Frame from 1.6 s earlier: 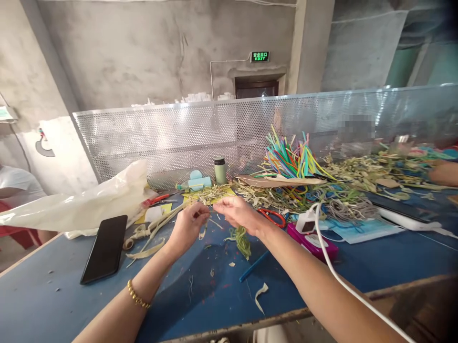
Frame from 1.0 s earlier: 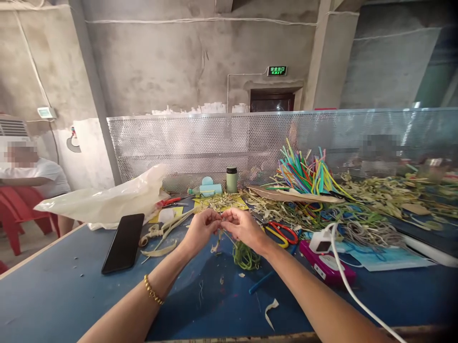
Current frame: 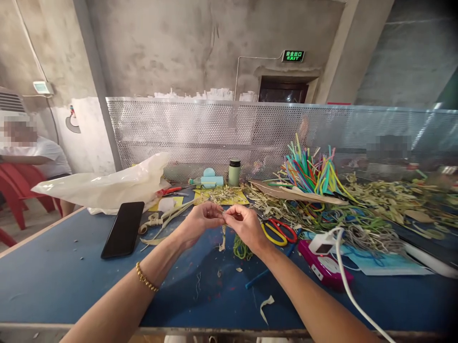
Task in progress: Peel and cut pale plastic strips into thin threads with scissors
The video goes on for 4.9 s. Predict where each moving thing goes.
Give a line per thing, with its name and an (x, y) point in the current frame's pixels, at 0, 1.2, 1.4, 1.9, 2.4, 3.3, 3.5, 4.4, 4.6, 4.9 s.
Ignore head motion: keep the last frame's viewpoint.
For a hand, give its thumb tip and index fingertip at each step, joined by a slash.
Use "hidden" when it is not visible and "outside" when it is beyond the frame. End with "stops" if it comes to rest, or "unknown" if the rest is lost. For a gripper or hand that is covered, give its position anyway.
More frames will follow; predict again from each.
small bunch of pale plastic strips: (223, 227) (217, 225) (219, 227) (221, 222) (223, 222) (218, 216) (223, 216) (222, 211) stops
left hand: (229, 220)/(224, 213) (220, 217)/(220, 222) (222, 218)/(220, 223) (218, 218)/(222, 217) (223, 218)/(226, 218) (214, 211)/(217, 217) (217, 213)/(220, 218) (215, 211)/(217, 215) (212, 210)/(215, 214) (212, 210)/(214, 215)
right hand: (224, 218)/(226, 221) (224, 217)/(222, 218) (226, 219)/(224, 222) (224, 215)/(226, 220) (226, 213)/(229, 219) (220, 217)/(222, 222) (223, 219)/(222, 222) (232, 207)/(232, 213) (233, 208)/(235, 216) (234, 208)/(238, 217)

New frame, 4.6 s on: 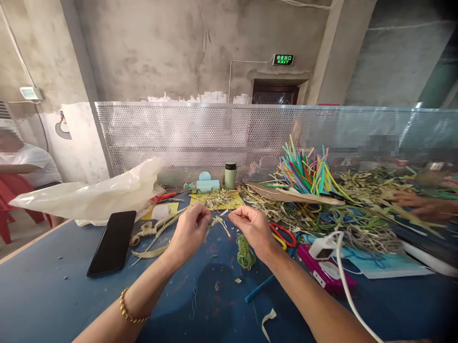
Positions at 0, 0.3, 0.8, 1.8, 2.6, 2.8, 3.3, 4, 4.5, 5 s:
small bunch of pale plastic strips: (217, 218) (216, 218) (225, 220) (227, 227) (219, 224) (218, 221) (200, 206) (198, 203) (202, 208) (205, 208)
tangled bundle of green string: (245, 252) (245, 252) (246, 258) (246, 256) (229, 253) stops
scissors with red and yellow handles: (278, 235) (278, 235) (278, 235) (278, 235) (278, 235) (278, 235) (272, 234) (249, 248) (274, 263) (267, 261)
left hand: (206, 218)/(209, 222) (206, 218)/(208, 223) (228, 223)/(230, 227) (231, 233)/(231, 238) (225, 226)/(221, 231) (222, 225)/(218, 228) (200, 211)/(202, 208) (197, 209)/(198, 206) (199, 213)/(202, 211) (204, 212)/(204, 211)
right hand: (228, 214)/(231, 222) (230, 214)/(234, 223) (230, 211)/(230, 218) (227, 218)/(228, 228) (253, 209)/(250, 214) (270, 224)/(270, 225) (262, 229)/(266, 233) (234, 224)/(231, 243) (263, 236)/(256, 246) (248, 234)/(236, 237)

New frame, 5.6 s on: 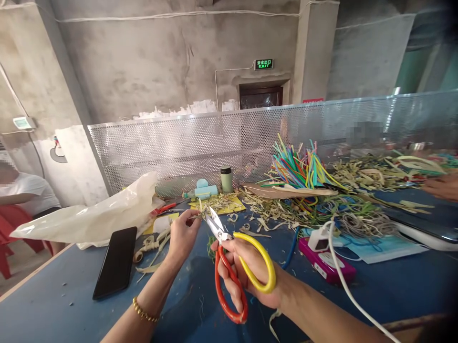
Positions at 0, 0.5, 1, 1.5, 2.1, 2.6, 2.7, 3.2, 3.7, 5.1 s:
small bunch of pale plastic strips: (201, 213) (204, 215) (204, 213) (204, 213) (197, 200) (194, 198) (197, 196) (202, 198) (121, 181) (215, 212)
tangled bundle of green string: (212, 248) (212, 248) (212, 248) (212, 248) (188, 273) (213, 247) (209, 247) (207, 266) hidden hidden
scissors with red and yellow handles: (234, 259) (235, 258) (236, 257) (243, 249) (233, 201) (233, 225) (243, 217) (300, 289) (196, 268) (244, 210)
left hand: (200, 219)/(201, 216) (203, 220)/(205, 218) (205, 217)/(205, 217) (206, 214)/(205, 216) (195, 204)/(198, 206) (196, 194)/(197, 196) (199, 194)/(200, 195) (202, 196)/(201, 196) (131, 184)/(123, 184) (214, 208)/(213, 210)
right hand: (224, 242)/(211, 245) (222, 239)/(211, 244) (222, 240)/(214, 245) (232, 229)/(224, 234) (219, 210)/(220, 197) (216, 219)/(223, 207) (222, 214)/(225, 207) (244, 252)/(238, 252) (202, 268)/(194, 255) (241, 215)/(233, 204)

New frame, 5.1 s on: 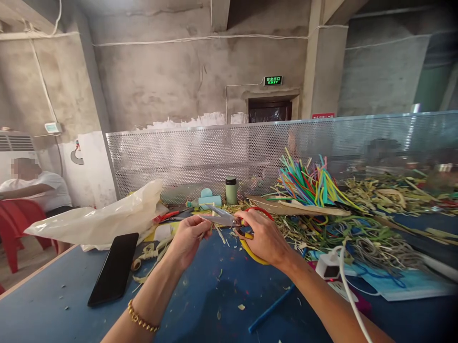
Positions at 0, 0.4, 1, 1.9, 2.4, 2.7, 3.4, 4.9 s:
small bunch of pale plastic strips: (215, 225) (217, 226) (218, 226) (219, 226) (217, 224) (210, 217) (208, 216) (220, 220)
scissors with red and yellow handles: (243, 228) (244, 228) (243, 231) (243, 232) (242, 231) (250, 224) (251, 224) (248, 227)
left hand: (215, 221)/(214, 223) (217, 223)/(217, 224) (219, 224)/(219, 224) (219, 224)/(217, 223) (218, 221)/(215, 226) (212, 215)/(212, 217) (209, 214)/(209, 213) (221, 225)/(220, 223)
right hand: (243, 230)/(235, 217) (243, 231)/(235, 218) (242, 233)/(234, 219) (242, 235)/(234, 221) (240, 230)/(235, 218) (248, 225)/(243, 212) (256, 223)/(242, 212) (254, 226)/(238, 215)

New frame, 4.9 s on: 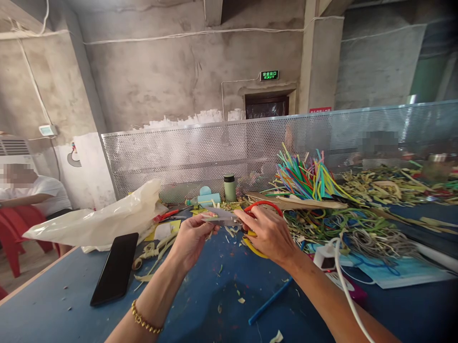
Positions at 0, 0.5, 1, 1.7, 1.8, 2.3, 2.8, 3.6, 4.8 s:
small bunch of pale plastic strips: (218, 217) (217, 219) (217, 218) (216, 220) (216, 220) (216, 221) (213, 221) (228, 229) (204, 213)
scissors with red and yellow handles: (245, 223) (245, 223) (259, 212) (251, 242) (251, 242) (248, 240) (249, 239) (248, 228) (239, 246)
left hand: (219, 222)/(218, 220) (219, 222)/(219, 220) (219, 221)/(216, 219) (217, 216)/(216, 218) (218, 218)/(217, 220) (217, 218)/(215, 225) (216, 217)/(214, 222) (238, 234)/(232, 226) (207, 213)/(201, 215)
right hand: (252, 222)/(236, 212) (250, 221)/(237, 211) (252, 211)/(251, 200) (231, 244)/(231, 233) (231, 245)/(231, 235) (232, 245)/(231, 239) (231, 241)/(231, 235) (232, 235)/(233, 216) (220, 247)/(220, 240)

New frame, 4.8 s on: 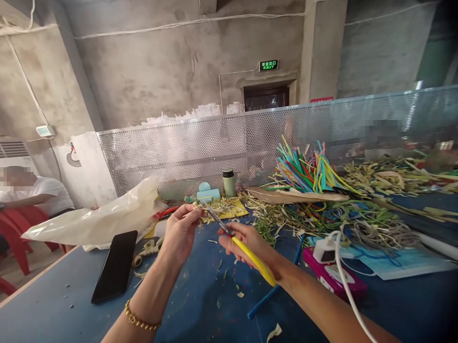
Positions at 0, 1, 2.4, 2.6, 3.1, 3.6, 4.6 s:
small bunch of pale plastic strips: (200, 210) (201, 212) (207, 216) (204, 215) (210, 223) (222, 226) (222, 221)
scissors with red and yellow handles: (236, 241) (246, 227) (247, 227) (253, 234) (260, 249) (274, 252) (274, 252)
left hand: (203, 209)/(198, 211) (203, 211)/(200, 214) (208, 217)/(207, 217) (209, 214)/(208, 212) (214, 216)/(210, 217) (226, 230)/(223, 231) (226, 225)/(226, 230)
right hand: (217, 243)/(217, 236) (229, 227)/(227, 219) (234, 227)/(237, 223) (249, 232)/(245, 225) (255, 243)/(251, 239) (229, 240)/(232, 247) (224, 235)/(225, 244)

